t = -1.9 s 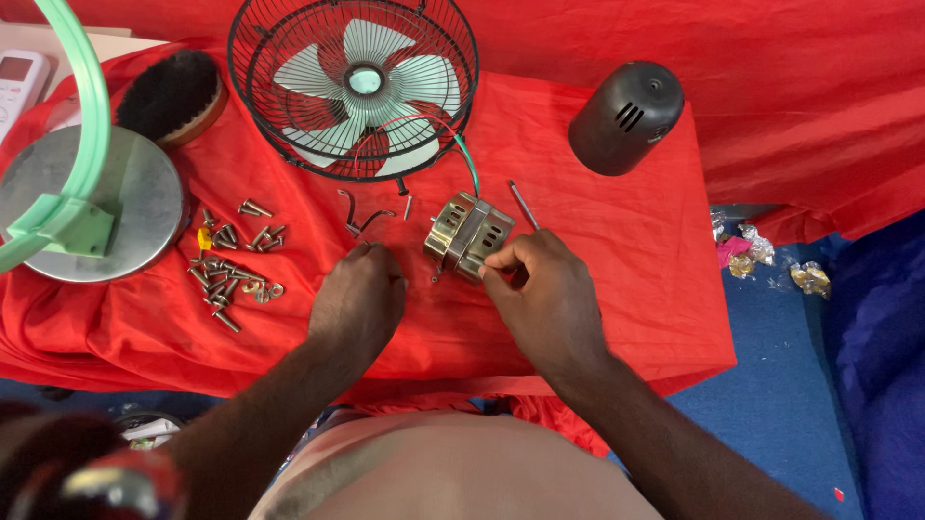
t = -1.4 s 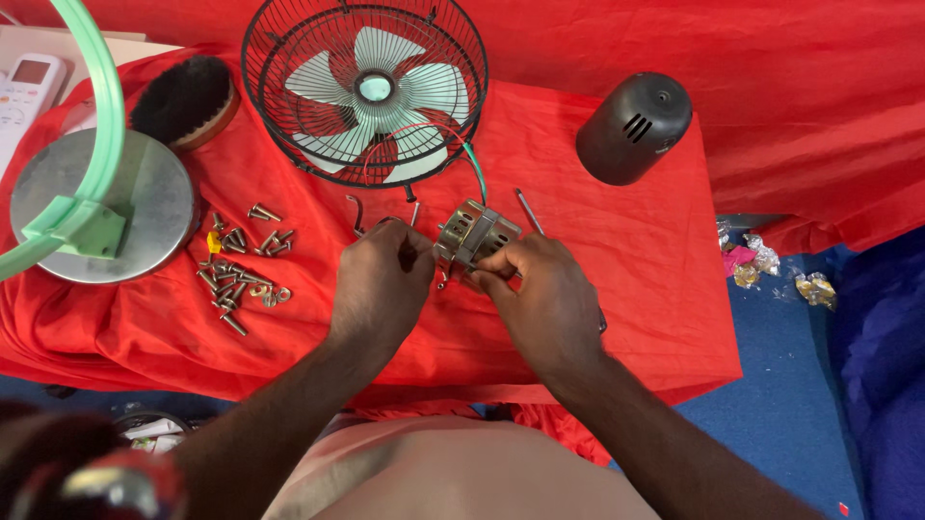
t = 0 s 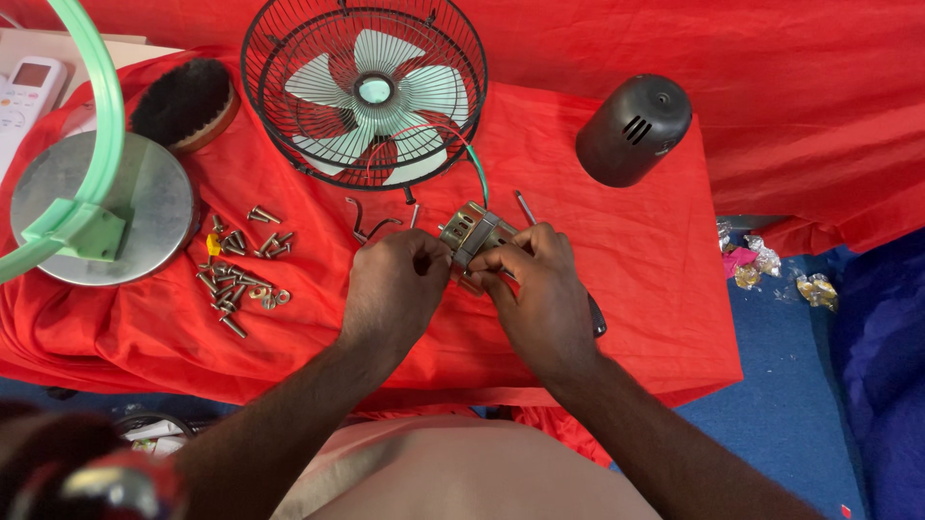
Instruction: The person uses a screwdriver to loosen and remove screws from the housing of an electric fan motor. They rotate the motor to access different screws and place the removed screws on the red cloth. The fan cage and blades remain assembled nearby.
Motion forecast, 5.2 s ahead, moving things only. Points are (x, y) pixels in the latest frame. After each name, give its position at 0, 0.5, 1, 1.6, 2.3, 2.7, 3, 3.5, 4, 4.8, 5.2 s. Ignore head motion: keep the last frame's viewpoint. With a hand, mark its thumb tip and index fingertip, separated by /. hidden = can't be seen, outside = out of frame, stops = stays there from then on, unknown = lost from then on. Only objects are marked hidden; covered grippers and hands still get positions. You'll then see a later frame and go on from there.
black-handled screwdriver: (530, 215) (530, 215) (549, 252) (558, 317) (551, 322) (549, 323) (552, 322) (550, 320) (549, 318) (553, 320) (603, 307)
left hand: (440, 257)/(441, 262) (452, 265)/(443, 262) (460, 273)/(442, 262) (458, 273)/(439, 258) (455, 270)/(439, 259) (456, 269)/(438, 258) (453, 271)/(437, 260) (450, 270)/(436, 257) (448, 270)/(437, 258) (451, 274)/(436, 265) (455, 277)/(436, 261)
right hand: (479, 281)/(480, 269) (493, 278)/(508, 257) (549, 291)/(581, 270) (579, 348)/(576, 339) (572, 357)/(586, 330) (572, 354)/(576, 350) (570, 362)/(590, 343) (568, 353)/(586, 351) (573, 338)/(575, 355) (576, 337)/(581, 353) (580, 361)/(630, 348)

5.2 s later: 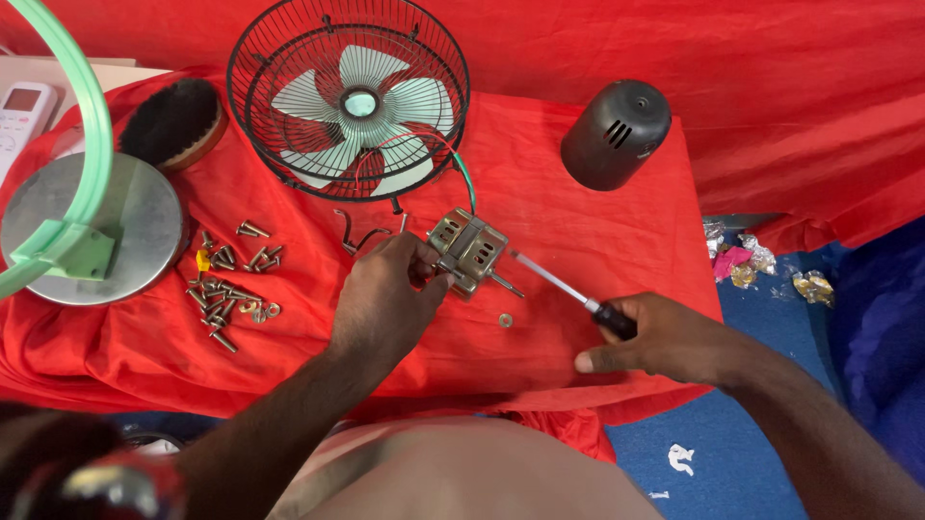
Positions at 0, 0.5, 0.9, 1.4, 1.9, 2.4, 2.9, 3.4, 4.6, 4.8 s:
metal fan motor: (467, 248) (468, 253) (468, 249) (451, 253) (429, 245) (421, 256) (411, 261) (407, 265) (400, 267) (397, 271)
black-handled screwdriver: (593, 306) (490, 245) (501, 233) (516, 201) (525, 248) (536, 279) (529, 276) (526, 279) (512, 280) (511, 280)
left hand: (447, 283)/(428, 268) (436, 278)/(432, 261) (435, 268)/(425, 252) (414, 188)/(464, 219) (377, 174)/(430, 199) (387, 188)/(422, 215) (384, 195)/(412, 225) (384, 200)/(406, 231) (378, 205)/(399, 229) (375, 206)/(396, 233)
right hand: (574, 362)/(623, 347) (466, 317)/(501, 227) (467, 294)/(502, 248) (452, 248)/(484, 253) (574, 314)/(544, 247) (582, 326)/(562, 284) (582, 316)/(565, 267) (579, 319)/(567, 271) (554, 295)/(551, 304) (545, 319)/(557, 306)

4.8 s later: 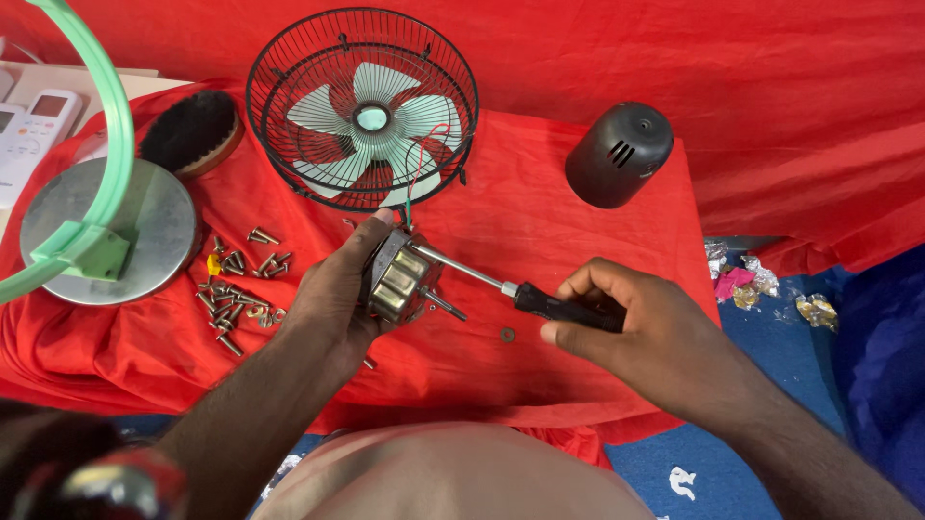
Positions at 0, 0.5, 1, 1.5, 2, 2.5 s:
metal fan motor: (400, 279) (395, 284) (384, 287) (386, 283) stops
black-handled screwdriver: (512, 290) (503, 276) (493, 278) (493, 279) (509, 281) (511, 284)
left hand: (381, 215)/(401, 243) (373, 217)/(395, 240) (358, 225)/(382, 248) (359, 220)/(386, 245) (374, 217)/(392, 243) (371, 218)/(391, 246)
right hand: (544, 330)/(557, 317) (572, 307)/(593, 329) (551, 281)/(566, 304) (530, 334)/(547, 281) (558, 324)/(573, 292) (564, 298)/(580, 308)

